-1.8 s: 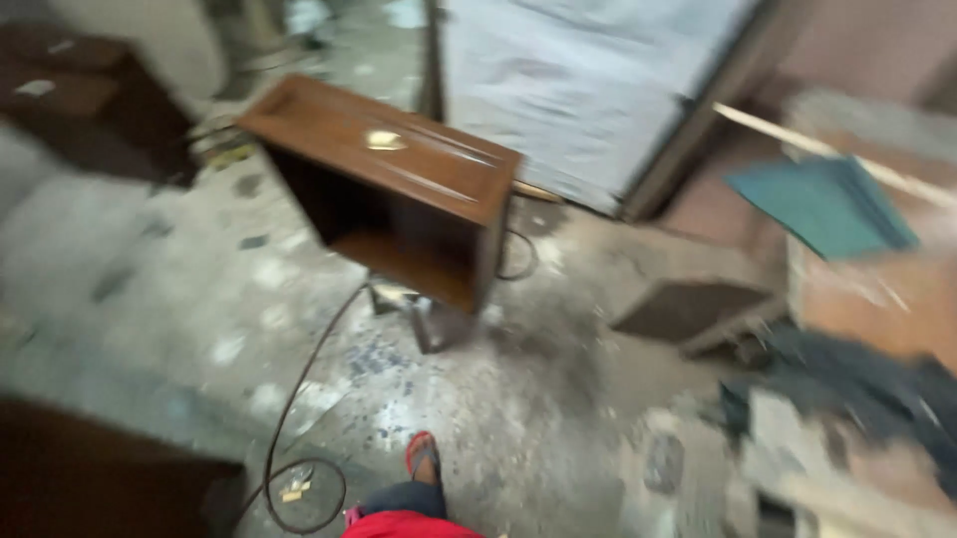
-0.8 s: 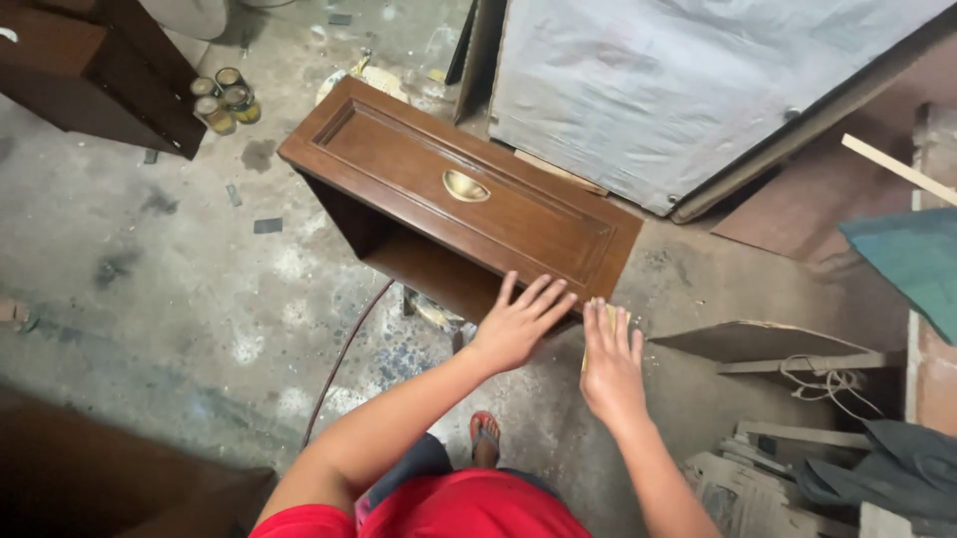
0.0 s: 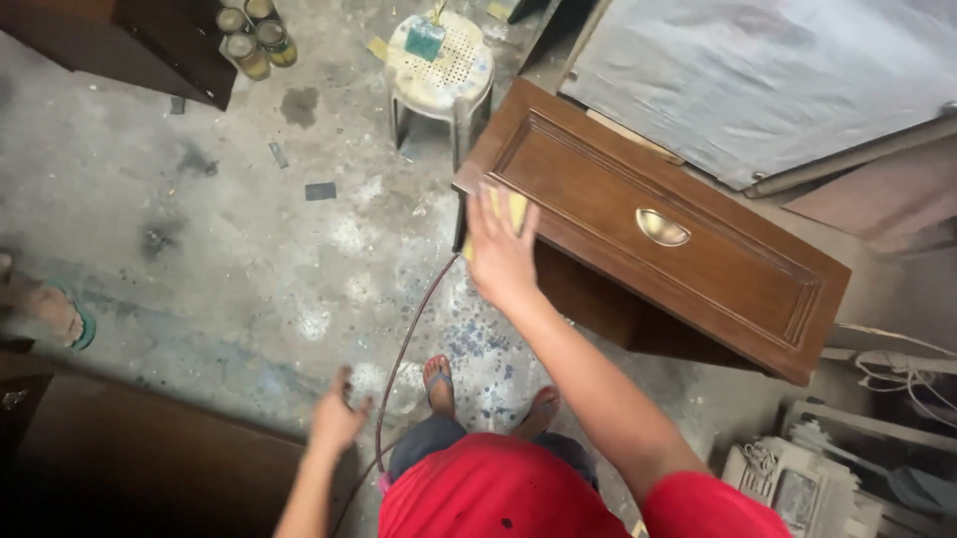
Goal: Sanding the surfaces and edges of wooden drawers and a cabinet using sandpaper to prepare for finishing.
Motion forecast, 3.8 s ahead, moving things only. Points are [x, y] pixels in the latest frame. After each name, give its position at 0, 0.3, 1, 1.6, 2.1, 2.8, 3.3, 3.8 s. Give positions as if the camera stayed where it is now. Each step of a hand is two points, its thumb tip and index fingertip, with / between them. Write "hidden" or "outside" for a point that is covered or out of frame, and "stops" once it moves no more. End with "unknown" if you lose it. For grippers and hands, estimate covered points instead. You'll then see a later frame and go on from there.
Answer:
folded yellow and grey sandpaper: [505, 212] [490, 197] [581, 248] [657, 291] [488, 190] [841, 377] [843, 340] [823, 378]
left hand: [371, 395]/[346, 363] [450, 429]/[468, 407] [625, 358]/[659, 336] [461, 256]/[472, 205] [394, 423]/[405, 388] [587, 344]/[601, 322] [717, 391]/[763, 341] [719, 395]/[756, 342]
right hand: [482, 254]/[472, 191] [453, 235]/[468, 178] [850, 441]/[889, 406] [617, 334]/[627, 274] [442, 222]/[457, 172] [823, 405]/[842, 367] [808, 368]/[818, 317] [806, 402]/[804, 351]

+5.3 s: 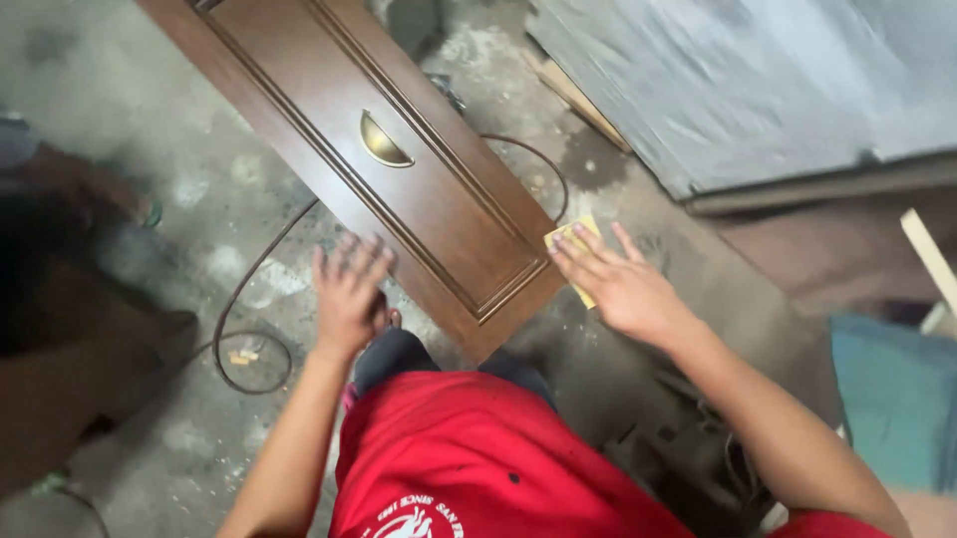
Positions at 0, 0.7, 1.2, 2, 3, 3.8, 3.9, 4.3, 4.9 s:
folded yellow and grey sandpaper: [577, 251] outside [427, 87] [628, 258] outside outside outside outside outside
left hand: [379, 288]/[388, 250] [332, 381]/[321, 350] [355, 353]/[336, 323] [465, 403]/[472, 361] [97, 29]/outside outside outside outside outside
right hand: [596, 292]/[552, 252] outside [469, 107]/[405, 86] [640, 262]/[652, 258] [435, 251]/[450, 197] [432, 229]/[482, 229] [430, 226]/[479, 230] [436, 238]/[465, 241] [428, 234]/[467, 226]

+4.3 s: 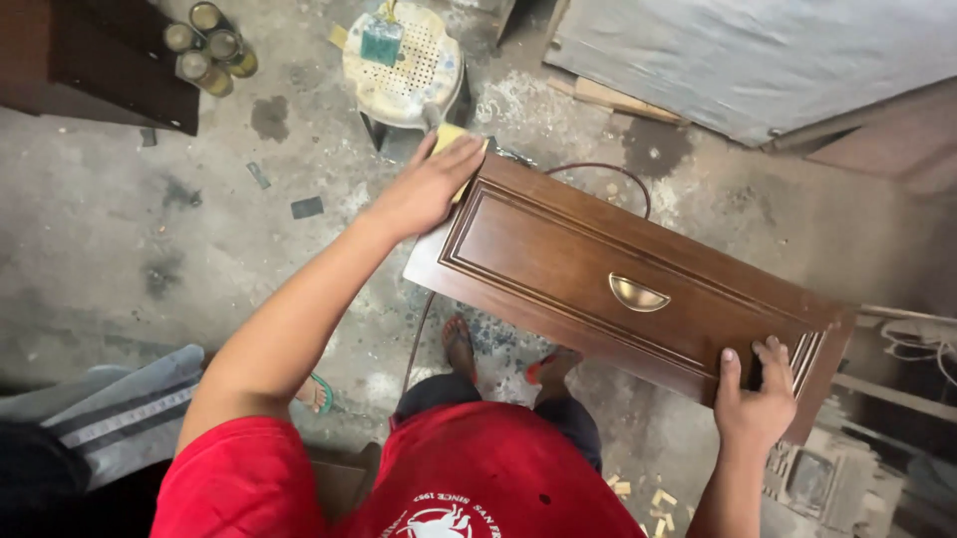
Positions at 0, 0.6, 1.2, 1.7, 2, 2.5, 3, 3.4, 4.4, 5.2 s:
brown wooden drawer with brass handle: [628, 293] [628, 293] [628, 293] [619, 291] [627, 281] [596, 279] [644, 288] [587, 284] [597, 300] [597, 300]
folded yellow and grey sandpaper: [456, 149] [351, 237] [400, 261] [397, 273] [446, 303] [526, 354] [542, 353] [559, 353] [789, 427] [773, 231]
left hand: [448, 198]/[485, 151] [353, 252]/[371, 217] [410, 260]/[428, 268] [411, 269]/[379, 249] [459, 253]/[436, 240] [508, 280]/[490, 257] unknown
right hand: [733, 354]/[757, 345] [737, 358]/[763, 335] [719, 359]/[751, 329] [811, 317]/[832, 268] [803, 318]/[814, 265] [794, 310]/[780, 280] [812, 316]/[793, 283] [837, 327]/[793, 288] [760, 230]/[710, 211] [786, 207]/[760, 211]

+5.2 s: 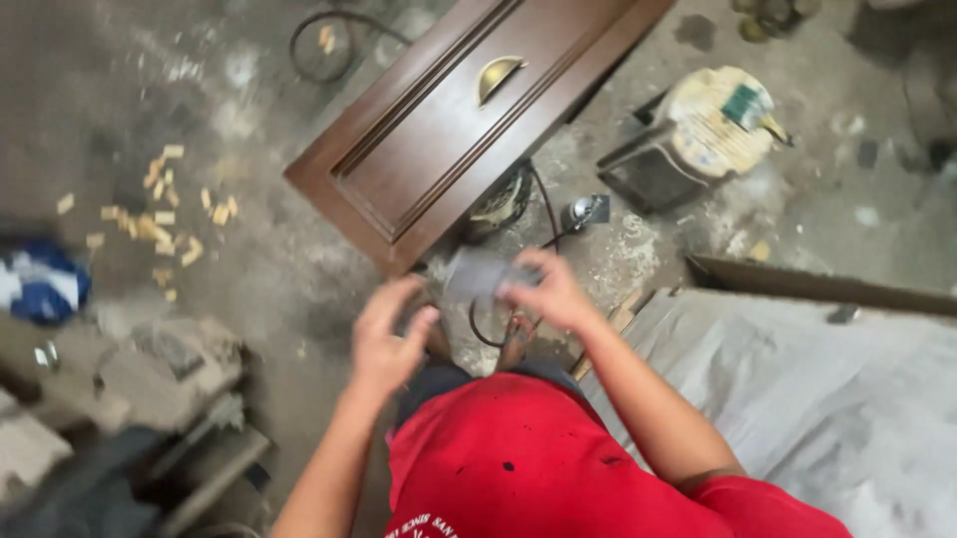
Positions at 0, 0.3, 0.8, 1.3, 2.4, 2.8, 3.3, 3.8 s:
folded yellow and grey sandpaper: [486, 278] [482, 186] [622, 44] [672, 5] [528, 248] [462, 157] [471, 188] [434, 158]
left hand: [433, 316]/[422, 288] [391, 286]/[344, 219] [373, 255]/[336, 202] [320, 193]/[295, 152] [345, 212]/[341, 175] [374, 255]/[368, 208] [345, 274]/[368, 227] [302, 205]/[314, 162]
right hand: [506, 295]/[510, 271] [505, 220]/[495, 183] [630, 82]/[616, 24] [671, 2]/outside [520, 272]/[535, 262] [491, 173]/[461, 116] [486, 199]/[499, 184] [422, 158]/[434, 145]

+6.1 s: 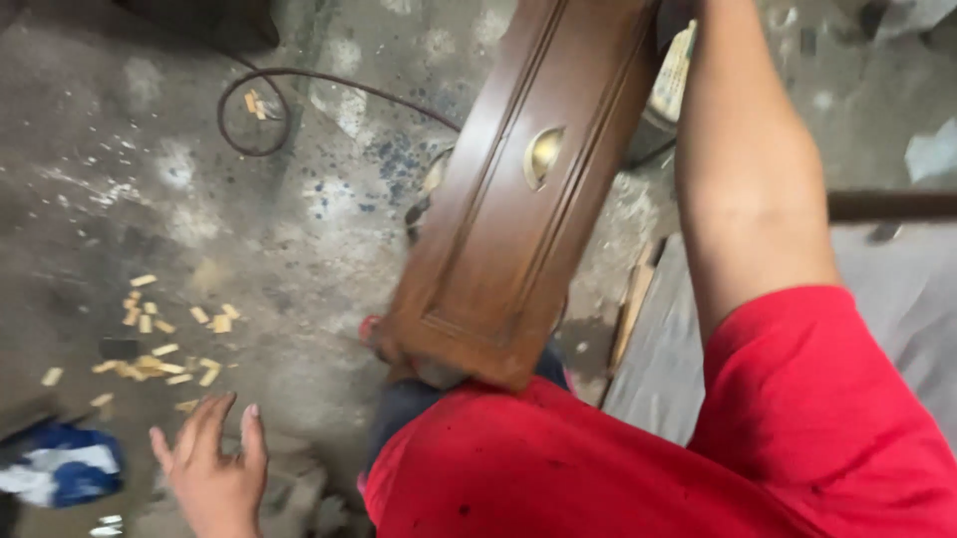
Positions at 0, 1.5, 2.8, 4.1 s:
folded yellow and grey sandpaper: hidden [470, 387] [548, 54] [542, 135]
left hand: [251, 413]/[233, 400] [112, 143]/[89, 153] [226, 20]/[233, 11] [543, 20]/[568, 12]
right hand: [706, 13]/outside [474, 382]/[472, 386] [541, 67]/[557, 30] [516, 143]/[533, 158]

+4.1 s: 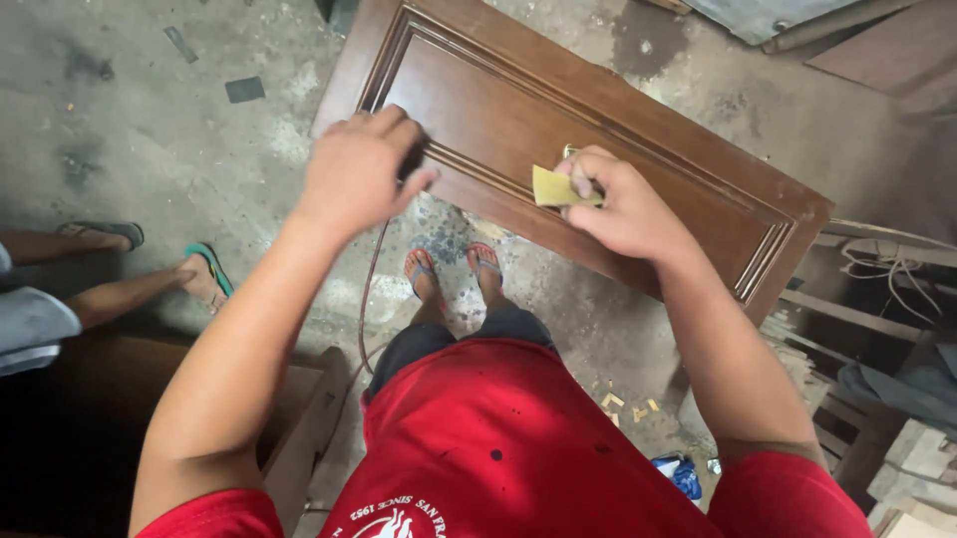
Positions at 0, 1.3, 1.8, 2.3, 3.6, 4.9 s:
folded yellow and grey sandpaper: [559, 187] [391, 113] [602, 220] [728, 278] [598, 224] [402, 54]
left hand: [430, 177]/[414, 145] [314, 318]/[316, 313] [382, 269]/[381, 255] [625, 271]/[634, 246] [399, 161]/[374, 138] [349, 163]/[347, 114]
right hand: [567, 216]/[588, 200] [394, 126]/[398, 129] [605, 241]/[594, 231] [730, 302]/[721, 295] [609, 244]/[603, 239] [394, 56]/[393, 18]

